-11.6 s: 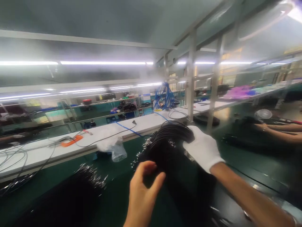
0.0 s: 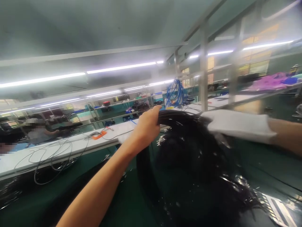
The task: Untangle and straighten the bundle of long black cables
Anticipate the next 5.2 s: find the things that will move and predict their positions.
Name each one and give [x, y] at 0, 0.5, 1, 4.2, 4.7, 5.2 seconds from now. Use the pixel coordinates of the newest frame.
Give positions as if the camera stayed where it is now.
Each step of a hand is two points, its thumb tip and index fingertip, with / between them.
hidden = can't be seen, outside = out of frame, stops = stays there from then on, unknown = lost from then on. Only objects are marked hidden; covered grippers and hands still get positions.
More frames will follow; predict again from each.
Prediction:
bundle of long black cables: [182, 126] [198, 118] [184, 155] [178, 157] [179, 149] [179, 146]
left hand: [154, 123]/[165, 111] [180, 114]/[186, 101] [184, 145]/[184, 141] [186, 163]/[184, 162] unknown
right hand: [193, 134]/[187, 131] [193, 121]/[190, 119] [187, 151]/[185, 146] [179, 154]/[178, 151] [183, 139]/[184, 142] [184, 136]/[184, 139]

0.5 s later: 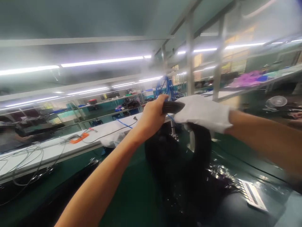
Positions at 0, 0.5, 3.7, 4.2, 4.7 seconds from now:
bundle of long black cables: [182, 117] [172, 154] [168, 154] [168, 146] [169, 143]
left hand: [164, 113]/[170, 99] [172, 143]/[172, 139] [176, 160]/[174, 158] unknown
right hand: [177, 120]/[174, 118] [174, 150]/[172, 144] [169, 151]/[167, 148] [172, 136]/[174, 139] [173, 133]/[173, 136]

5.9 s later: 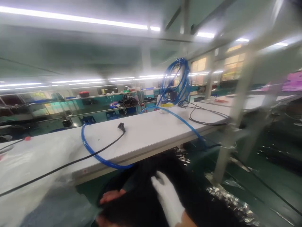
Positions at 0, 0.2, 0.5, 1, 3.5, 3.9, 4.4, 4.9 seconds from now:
bundle of long black cables: [139, 202] outside hidden hidden hidden hidden hidden hidden
left hand: [96, 217]/[101, 198] outside unknown
right hand: [153, 177]/[155, 174] [144, 203]/[140, 200] outside unknown

